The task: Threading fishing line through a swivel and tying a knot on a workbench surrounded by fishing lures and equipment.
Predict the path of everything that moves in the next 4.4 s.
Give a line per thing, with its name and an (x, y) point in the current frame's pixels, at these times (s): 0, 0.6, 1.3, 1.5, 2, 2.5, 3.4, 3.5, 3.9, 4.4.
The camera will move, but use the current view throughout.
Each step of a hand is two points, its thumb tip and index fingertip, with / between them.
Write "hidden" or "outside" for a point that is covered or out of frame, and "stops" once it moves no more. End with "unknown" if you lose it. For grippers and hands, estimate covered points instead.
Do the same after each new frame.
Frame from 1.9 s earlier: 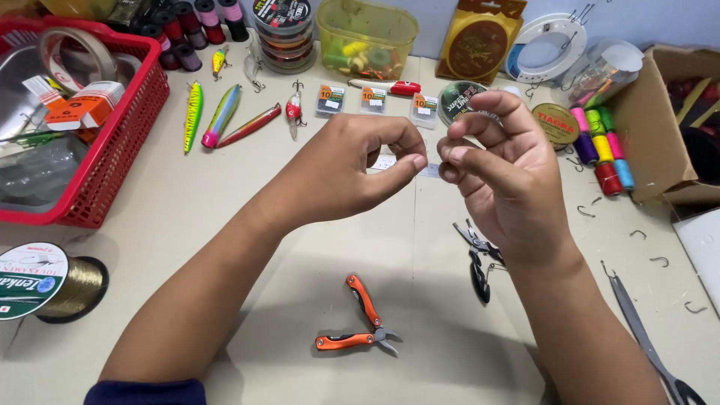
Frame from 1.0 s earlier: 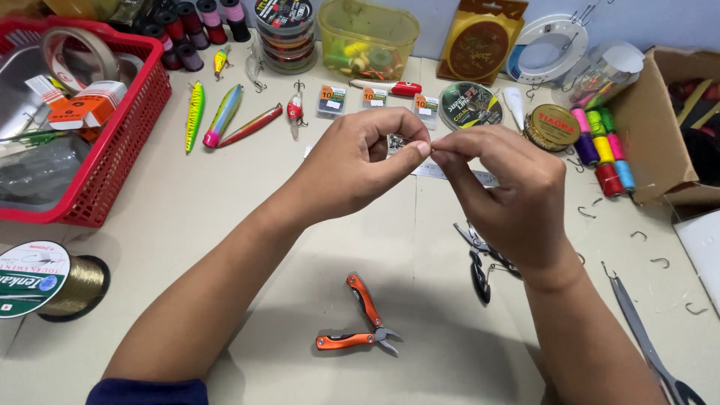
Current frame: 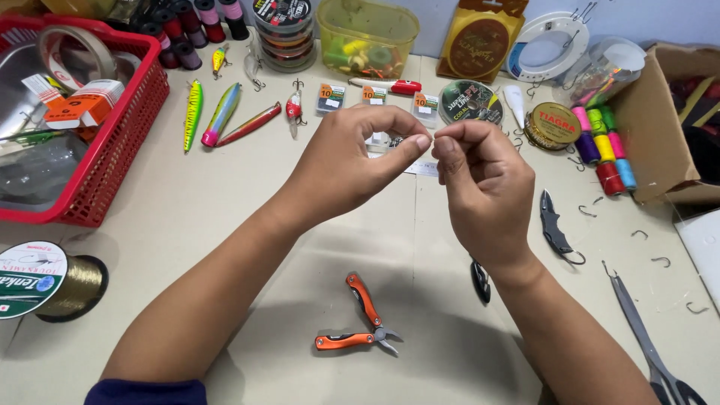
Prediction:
thin clear fishing line: (433, 139) (427, 149) (414, 172) (410, 175) (414, 174) (415, 177) (413, 178) (412, 181) (414, 187) (416, 187)
left hand: (425, 139)/(424, 145) (428, 153)/(426, 148) (406, 176)/(413, 171) (401, 178)/(407, 171) (404, 173)/(412, 171) (410, 172)/(412, 170) (405, 171)/(410, 174) (407, 176)/(411, 185) (406, 183)/(412, 193) (406, 184)/(414, 197)
right hand: (443, 141)/(440, 142) (435, 144)/(432, 144) (425, 167)/(419, 167) (420, 172)/(414, 171) (423, 172)/(418, 171) (418, 179)/(413, 182) (412, 180)/(416, 179) (413, 181)/(415, 178) (417, 185)/(416, 183) (421, 184)/(425, 188)

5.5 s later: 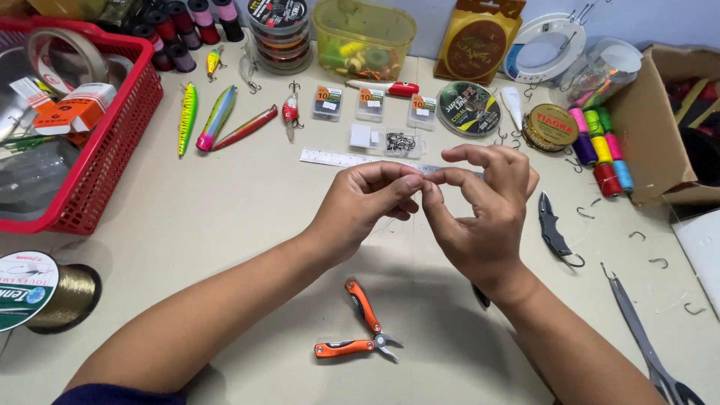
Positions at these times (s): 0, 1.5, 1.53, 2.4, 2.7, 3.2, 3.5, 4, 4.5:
right hand: (426, 177)/(430, 183) (427, 180)/(423, 178) (428, 179)/(423, 178) (424, 174)/(426, 174) (425, 178)/(431, 181) (431, 183)/(426, 184) (435, 189)/(427, 193) (425, 184)/(430, 173) (428, 182)/(432, 182)

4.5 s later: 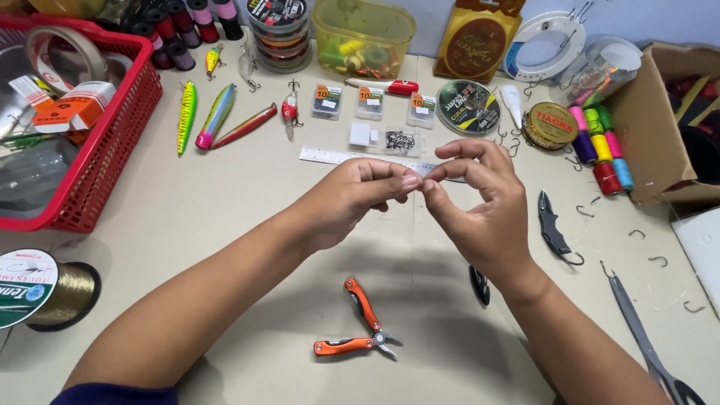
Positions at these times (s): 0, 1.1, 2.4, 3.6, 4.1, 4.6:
thin clear fishing line: (423, 183) (424, 177) (394, 208) (422, 182) (420, 176) (415, 181)
left hand: (411, 180)/(420, 187) (416, 172)/(426, 180) (403, 168)/(408, 167) (410, 183)/(414, 182) (407, 177)/(417, 163) (412, 184)/(422, 167)
right hand: (426, 179)/(431, 179) (425, 171)/(429, 170) (417, 190)/(423, 160) (460, 165)/(457, 189) (433, 176)/(442, 186) (419, 181)/(449, 191)

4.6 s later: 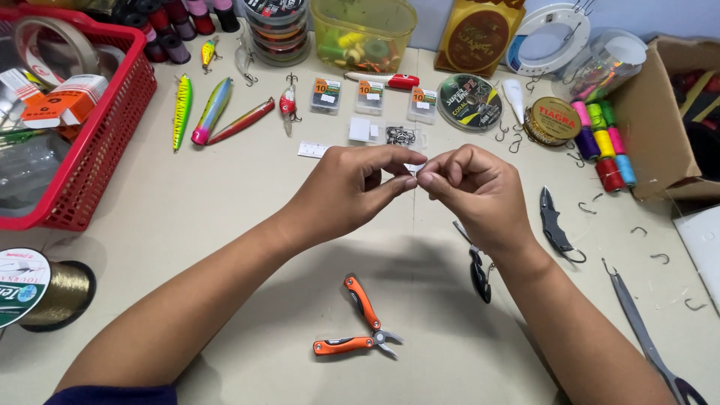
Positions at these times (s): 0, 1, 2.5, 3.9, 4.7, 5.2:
thin clear fishing line: (416, 178) (419, 170) (416, 173) (412, 160) (417, 162) (401, 169)
left hand: (413, 181)/(424, 163) (397, 167)/(404, 170) (397, 171)/(408, 169) (374, 142)/(379, 138) (390, 155)/(390, 161) (380, 156)/(358, 183)
right hand: (420, 177)/(450, 188) (433, 168)/(460, 178) (427, 169)/(424, 171) (451, 176)/(443, 171) (473, 159)/(461, 169) (429, 180)/(417, 184)

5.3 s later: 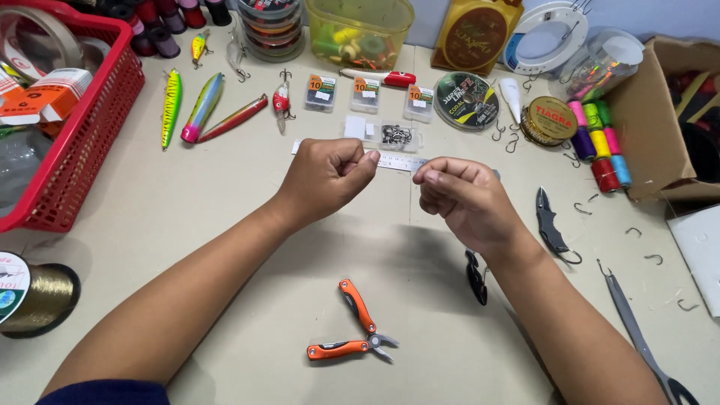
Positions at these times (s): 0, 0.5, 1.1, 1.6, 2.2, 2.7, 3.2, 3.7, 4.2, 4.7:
thin clear fishing line: (397, 168) (401, 162) (402, 172) (400, 169) (389, 170) (395, 157) (358, 159) (334, 165) (382, 173) (424, 183)
left hand: (374, 155)/(349, 183) (365, 153)/(342, 180) (377, 162)/(353, 191) (370, 156)/(348, 187) (365, 158)/(341, 189) (361, 147)/(344, 175) (317, 116)/(327, 148) (324, 122)/(342, 144) (342, 135)/(347, 158) (352, 146)/(348, 170)
right hand: (429, 177)/(415, 180) (447, 165)/(435, 169) (462, 161)/(455, 167) (463, 159)/(456, 165) (412, 177)/(410, 177) (428, 164)/(422, 163) (377, 177)/(370, 165) (343, 168)/(340, 171) (419, 192)/(416, 197) (503, 210)/(498, 217)

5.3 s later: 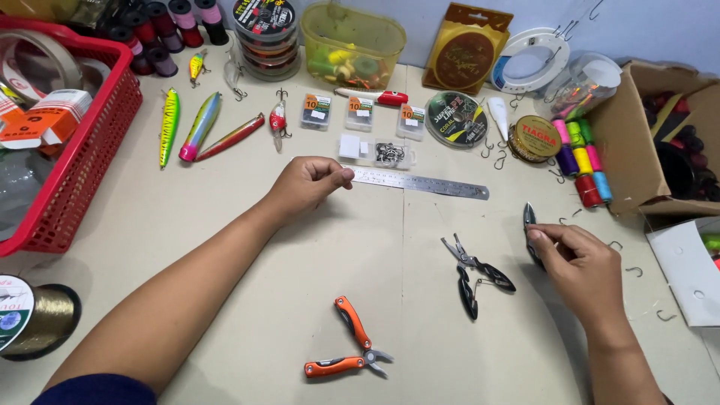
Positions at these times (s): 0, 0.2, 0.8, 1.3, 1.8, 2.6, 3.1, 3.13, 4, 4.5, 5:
thin clear fishing line: (439, 202) (440, 203) (441, 204) (438, 205) (376, 185) (372, 186) (370, 184) (370, 184) (380, 197) (387, 206) (386, 207)
small metal fishing hook: hidden hidden hidden hidden hidden hidden hidden hidden (376, 190) (386, 203) (386, 205)
left hand: (350, 170)/(349, 188) (351, 171)/(348, 188) (349, 171)/(353, 185) (350, 170)/(353, 189) (347, 168)/(351, 183) (349, 172)/(352, 187) (348, 172)/(351, 188) (348, 172)/(351, 188) (366, 168)/(372, 182) (377, 198)/(379, 210) (381, 193)/(384, 212)
right hand: (533, 234)/(529, 231) (531, 233)/(533, 231) (536, 232)/(535, 235) (527, 232)/(527, 234) (510, 241)/(512, 211) (477, 359)/(470, 346) (410, 185)/(402, 171) (405, 187)/(398, 173) (389, 206)/(385, 203) (390, 206)/(385, 200) (393, 207)/(387, 206)

